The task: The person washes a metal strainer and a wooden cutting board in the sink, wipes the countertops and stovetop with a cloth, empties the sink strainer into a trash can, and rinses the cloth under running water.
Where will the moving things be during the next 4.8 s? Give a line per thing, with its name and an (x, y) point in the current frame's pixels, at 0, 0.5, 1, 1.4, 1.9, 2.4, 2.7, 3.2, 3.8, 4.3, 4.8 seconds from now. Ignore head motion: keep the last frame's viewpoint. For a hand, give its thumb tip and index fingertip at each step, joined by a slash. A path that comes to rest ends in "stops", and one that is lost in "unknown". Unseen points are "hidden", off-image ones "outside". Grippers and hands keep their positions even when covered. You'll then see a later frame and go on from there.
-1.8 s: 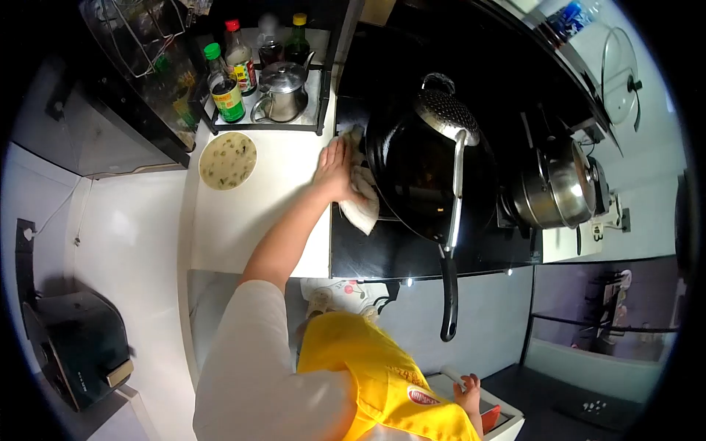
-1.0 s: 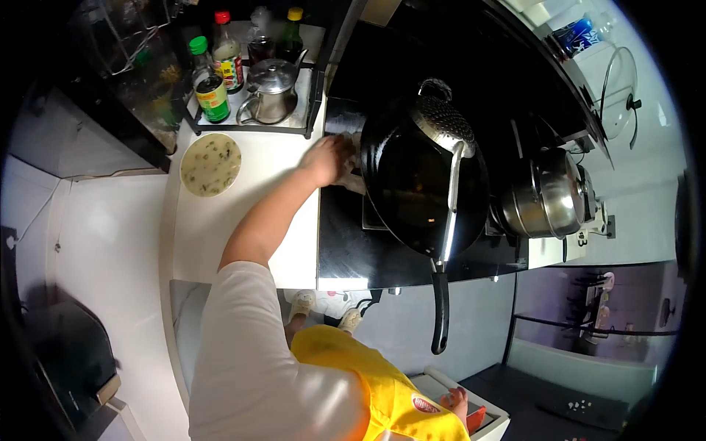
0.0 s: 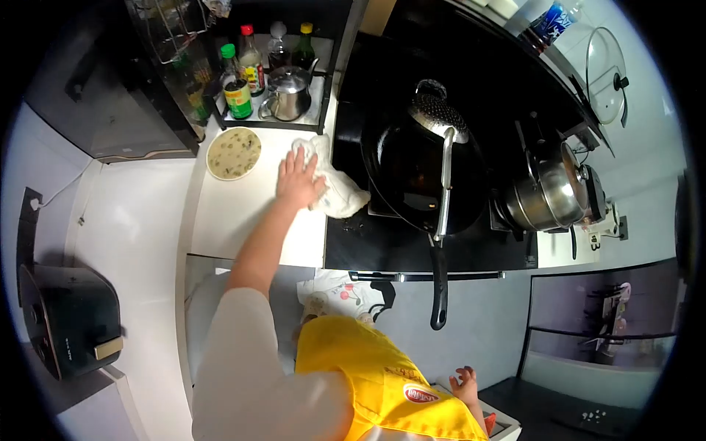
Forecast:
white cleaning cloth: (343, 205) (327, 194) (346, 210) (359, 192) (367, 226) (397, 248) (458, 243) (520, 261) (513, 401) outside outside
right hand: (452, 379)/(459, 370) (448, 390)/(454, 382) (451, 380)/(457, 374) (457, 375)/(462, 370) (451, 375)/(457, 370) (445, 394)/(449, 390) (473, 394)/(474, 392) (480, 410)/(480, 410) outside outside outside

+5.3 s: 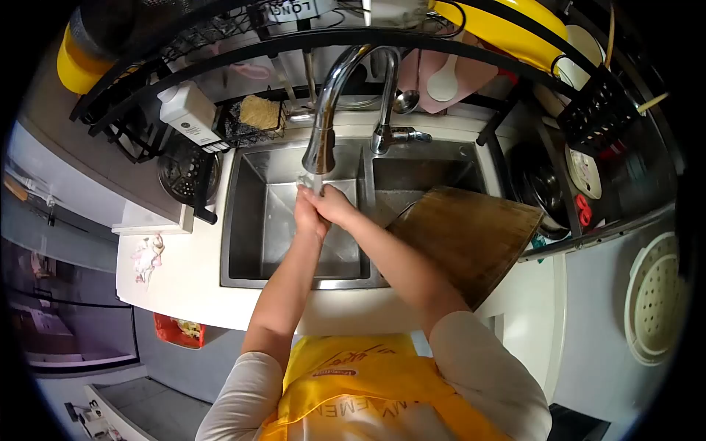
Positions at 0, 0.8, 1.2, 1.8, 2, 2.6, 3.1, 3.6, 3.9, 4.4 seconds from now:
white cleaning cloth: (310, 185) (314, 226) (305, 213) (226, 169) (177, 117) (171, 114) (179, 132) (261, 201) (296, 228) (296, 203)
left hand: (299, 184)/(317, 181) (311, 193)/(323, 193) (305, 206)/(314, 206) (210, 179)/(231, 169) (158, 142)/(173, 127) (160, 130)/(167, 124) (160, 151)/(175, 136) (285, 215)/(297, 210) (278, 213)/(289, 208) (287, 206)/(300, 205)
right hand: (305, 189)/(312, 195) (308, 197)/(325, 189) (285, 212)/(299, 213) (205, 135)/(214, 135) (162, 64)/(175, 49) (157, 75)/(157, 70) (163, 94)/(174, 86) (272, 209)/(287, 201) (276, 202)/(289, 196) (280, 200)/(291, 192)

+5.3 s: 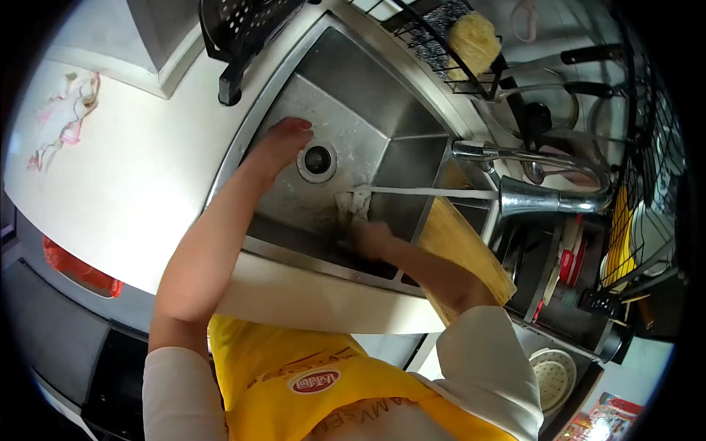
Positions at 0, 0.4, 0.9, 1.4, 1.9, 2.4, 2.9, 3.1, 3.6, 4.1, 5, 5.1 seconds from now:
white cleaning cloth: (353, 208) (376, 194) (379, 151) (370, 144) (360, 137) (343, 136) (323, 68) (338, 47) (387, 83) (309, 41) (252, 176) (254, 165)
left hand: (310, 135)/(308, 127) (316, 133)/(317, 126) (312, 132)/(312, 125) (320, 128)/(323, 121) (323, 131)/(324, 125) (317, 126)/(316, 120) (317, 126)/(318, 122) (314, 126)/(317, 124) (316, 119)/(317, 114) (244, 68)/(284, 89) (168, 149)/(206, 153) (169, 151)/(207, 158)
right hand: (360, 236)/(354, 223) (382, 217)/(385, 205) (375, 186)/(382, 164) (267, 170)/(265, 151) (340, 155)/(356, 136) (345, 128)/(337, 129) (307, 87)/(302, 64) (327, 71)/(325, 50) (383, 95)/(385, 77) (299, 47)/(300, 49) (239, 203)/(232, 197) (246, 199)/(239, 191)

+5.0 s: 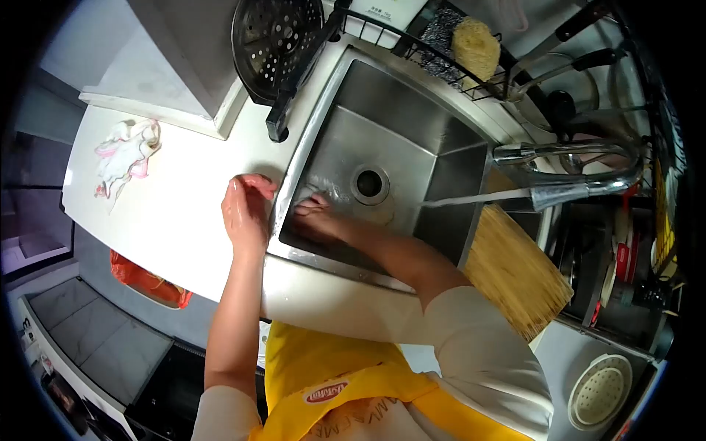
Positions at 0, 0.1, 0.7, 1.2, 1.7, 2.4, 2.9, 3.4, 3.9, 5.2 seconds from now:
white cleaning cloth: (309, 202) (310, 192) (409, 193) (349, 127) (400, 153) (434, 206) (424, 220) (419, 207) (414, 194) (420, 211)
white cloth with pink trim: (127, 154) (127, 154) (127, 154) (127, 154) (127, 154) (127, 154) (127, 154) (127, 154) (127, 154) (272, 171)
left hand: (230, 179)/(262, 182) (231, 181)/(263, 186) (242, 187)/(274, 194) (241, 190)/(274, 197) (244, 186)/(274, 194) (259, 177)/(285, 189) (421, 187)/(429, 196) (418, 201)/(411, 189) (427, 182)/(427, 187) (273, 181)/(267, 152)
right hand: (299, 225)/(292, 221) (305, 222)/(298, 216) (389, 212)/(395, 193) (341, 151)/(340, 140) (410, 186)/(427, 167) (462, 183)/(467, 173) (420, 227)/(432, 224) (423, 184)/(434, 174) (419, 177)/(421, 182) (412, 201)/(419, 200)

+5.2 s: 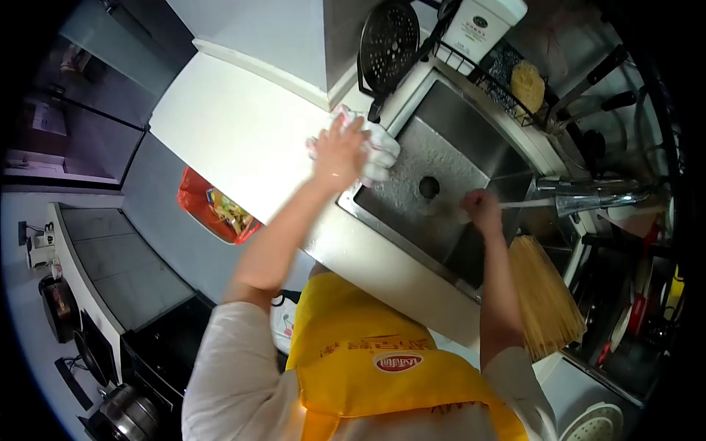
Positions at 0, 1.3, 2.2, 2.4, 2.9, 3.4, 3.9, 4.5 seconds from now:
white cleaning cloth: (468, 212) (483, 198) (478, 215) (469, 213) (477, 226) (479, 208) (506, 222) hidden
white cloth with pink trim: (362, 146) (311, 152) stops
left hand: (363, 151)/(363, 128) (478, 174)/(486, 192) (485, 185)/(491, 190) (472, 183)/(477, 194) (489, 196)/(487, 200) (493, 204)/(496, 197) (517, 218)/(523, 206) (505, 216)/(501, 204)
right hand: (463, 202)/(469, 202) (498, 198)/(497, 197) (483, 181)/(486, 194) (471, 192)/(472, 207) (489, 200)/(488, 199) (483, 213)/(488, 205) (496, 219)/(500, 213) (505, 199)/(509, 192)

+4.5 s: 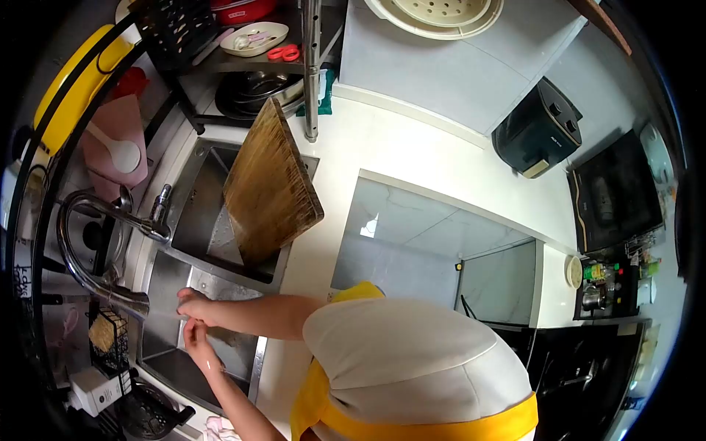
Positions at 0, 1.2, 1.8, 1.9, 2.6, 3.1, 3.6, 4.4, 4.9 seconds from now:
white cleaning cloth: hidden (187, 322) (184, 325) (192, 309) (193, 326) (201, 325) (193, 315) (179, 325) (190, 325)
left hand: (186, 326)/(183, 319) (187, 324)/(189, 313) (208, 319)/(197, 312) (202, 317)/(193, 309) (182, 335)/(190, 328) (179, 301)/(180, 300) (189, 309)/(178, 311) (184, 325)/(190, 320) (198, 343)/(195, 348)
right hand: (179, 315)/(175, 301) (187, 325)/(182, 318) (183, 330)/(179, 320) (185, 302)/(180, 291) (186, 312)/(184, 318) (186, 325)/(193, 329) (203, 328)/(201, 310) (176, 318)/(183, 316) (181, 311)/(177, 312)

